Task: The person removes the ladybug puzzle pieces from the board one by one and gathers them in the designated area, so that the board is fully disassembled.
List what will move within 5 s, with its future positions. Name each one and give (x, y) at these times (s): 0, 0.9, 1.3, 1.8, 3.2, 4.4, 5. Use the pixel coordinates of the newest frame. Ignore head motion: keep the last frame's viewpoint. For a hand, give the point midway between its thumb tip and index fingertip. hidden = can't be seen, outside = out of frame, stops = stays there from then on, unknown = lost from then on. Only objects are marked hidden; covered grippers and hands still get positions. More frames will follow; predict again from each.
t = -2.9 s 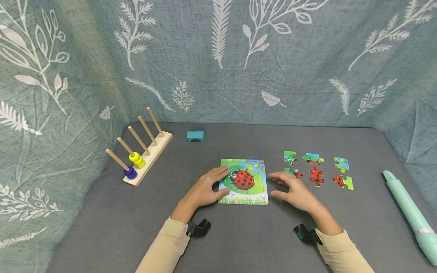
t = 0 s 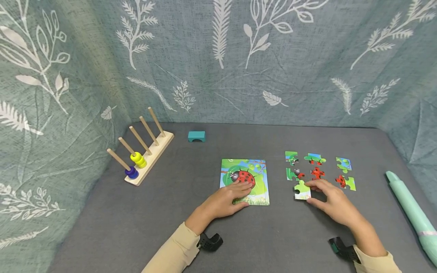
light green and white corner puzzle piece: (302, 192) (350, 201) (350, 201) hidden (350, 201) stops
green and white edge puzzle piece with two tabs: (246, 199) (246, 199) (246, 199) (246, 199) (244, 197) (254, 190) (300, 191)
right hand: (294, 190) (340, 199) (340, 196) (305, 188) (238, 192) (247, 186) (292, 188)

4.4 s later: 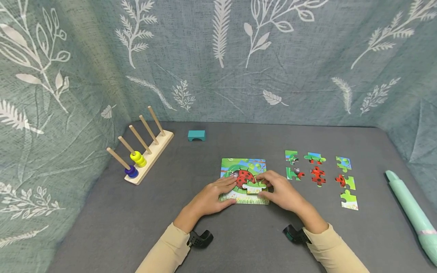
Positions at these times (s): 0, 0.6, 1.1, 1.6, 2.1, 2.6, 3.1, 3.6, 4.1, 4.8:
green and white edge puzzle piece with two tabs: (254, 189) (300, 190) (321, 195) stops
right hand: (247, 185) (292, 188) (311, 192) (311, 193) (311, 193) (302, 191) (269, 187) (236, 183) (224, 189) (225, 191)

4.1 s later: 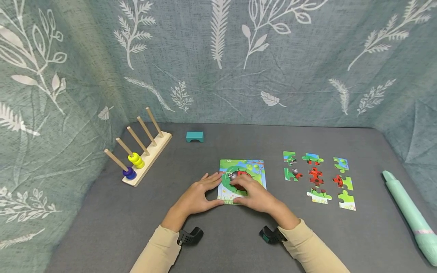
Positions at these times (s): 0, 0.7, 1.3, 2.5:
green and pale blue corner puzzle piece: (225, 196) (226, 196) (229, 192) (292, 193)
right hand: (222, 191) (223, 192) (223, 189) (285, 191)

